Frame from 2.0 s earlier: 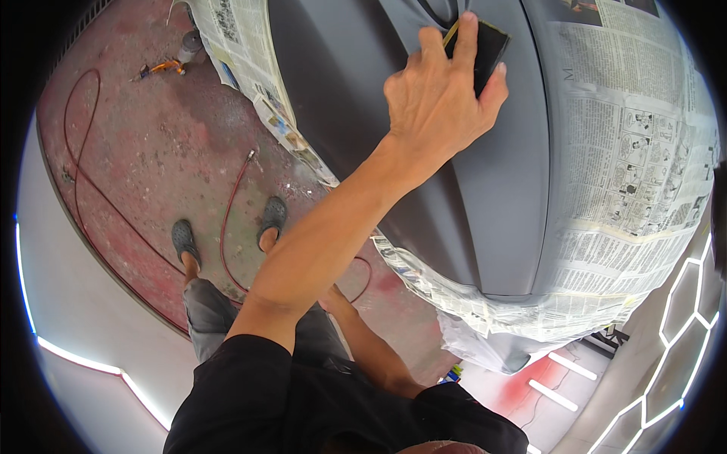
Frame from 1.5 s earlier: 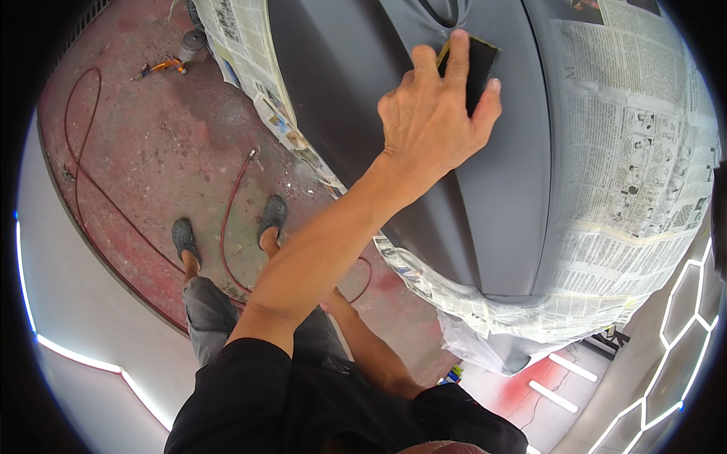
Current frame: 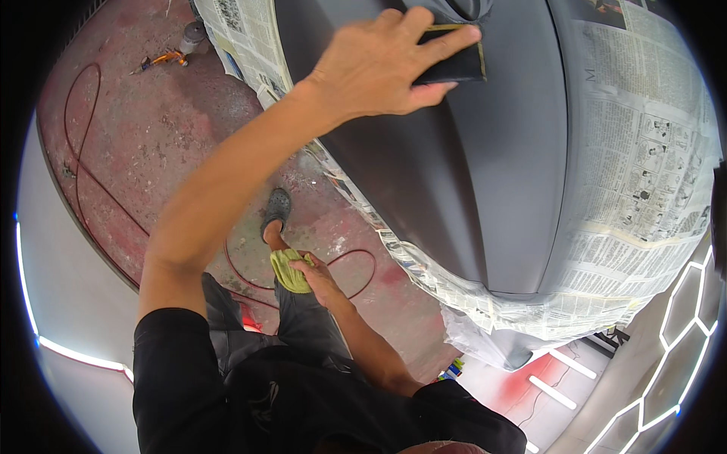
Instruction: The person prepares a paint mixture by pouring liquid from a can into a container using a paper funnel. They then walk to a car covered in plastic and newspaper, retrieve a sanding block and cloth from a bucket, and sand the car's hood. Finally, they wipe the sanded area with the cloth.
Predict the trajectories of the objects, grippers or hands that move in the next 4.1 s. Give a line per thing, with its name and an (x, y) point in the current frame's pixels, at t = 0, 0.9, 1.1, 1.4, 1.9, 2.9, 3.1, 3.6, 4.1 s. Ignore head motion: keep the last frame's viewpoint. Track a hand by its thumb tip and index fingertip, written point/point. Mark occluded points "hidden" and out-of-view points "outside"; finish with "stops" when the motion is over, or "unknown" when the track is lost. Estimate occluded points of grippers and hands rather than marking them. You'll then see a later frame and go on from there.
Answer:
black sanding block: (448, 54) (428, 44) (432, 51) (419, 62) (488, 60) (495, 48) (498, 55) (451, 56) (451, 57)
yellow-green cloth: (291, 270) (291, 271) (290, 270) (291, 271) (305, 280) (307, 284) (305, 285) (291, 267) (289, 269)
left hand: (440, 79)/(482, 37) (419, 74)/(458, 18) (420, 78)/(456, 22) (418, 88)/(448, 38) (506, 89)/(478, 34) (510, 83)/(483, 22) (511, 86)/(490, 23) (449, 82)/(464, 29) (445, 83)/(476, 36)

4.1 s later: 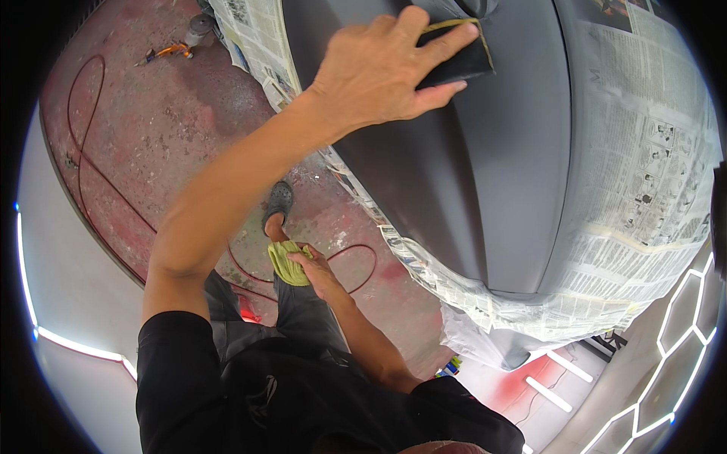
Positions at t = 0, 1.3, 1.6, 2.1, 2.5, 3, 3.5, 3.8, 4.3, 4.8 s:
black sanding block: (456, 53) (453, 54) (472, 66) (505, 50) (498, 56) (511, 47) (494, 49) (503, 47) (458, 51) (442, 46)
yellow-green cloth: (290, 262) (289, 260) (292, 260) (287, 249) (283, 241) (296, 258) (309, 276) (302, 272) (293, 258) (292, 257)
left hand: (449, 78)/(482, 33) (443, 77)/(478, 32) (472, 91)/(487, 41) (522, 82)/(488, 25) (522, 86)/(486, 31) (533, 75)/(500, 13) (503, 83)/(490, 22) (506, 81)/(504, 20) (450, 77)/(471, 28) (437, 72)/(476, 29)
right hand: (290, 254)/(288, 246) (290, 252)/(288, 243) (292, 251)/(291, 243) (306, 248)/(302, 242) (309, 248)/(304, 241) (306, 250)/(302, 241) (300, 246)/(298, 239) (297, 249)/(295, 241) stops

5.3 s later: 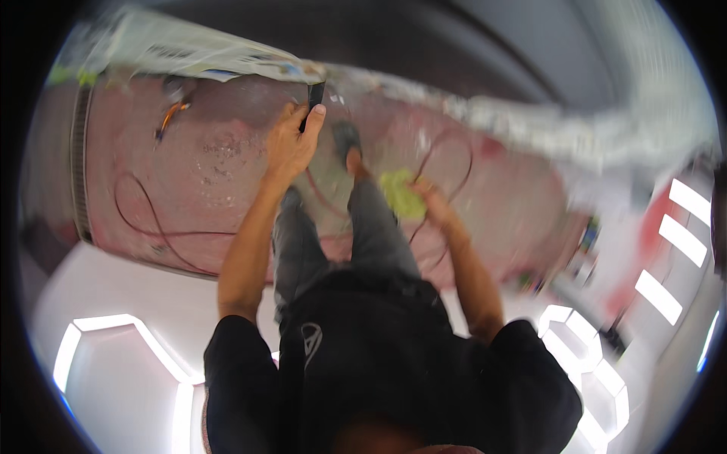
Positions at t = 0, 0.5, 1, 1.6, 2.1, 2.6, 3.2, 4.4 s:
black sanding block: (312, 102) (413, 288) (394, 293) hidden hidden hidden hidden hidden
yellow-green cloth: (401, 194) (389, 341) (390, 326) (400, 252) (318, 183) (363, 51) outside (244, 0)
left hand: (323, 110)/(315, 104) (420, 292)/(401, 297) (408, 317)/(392, 305) (387, 273)/(384, 248) (302, 176)/(304, 147) (337, 39)/(329, 31) outside outside
right hand: (408, 183)/(402, 180) (401, 337)/(395, 330) (415, 326)/(400, 319) (471, 234)/(457, 220) (326, 144)/(316, 140) (363, 11)/(358, 10) unknown

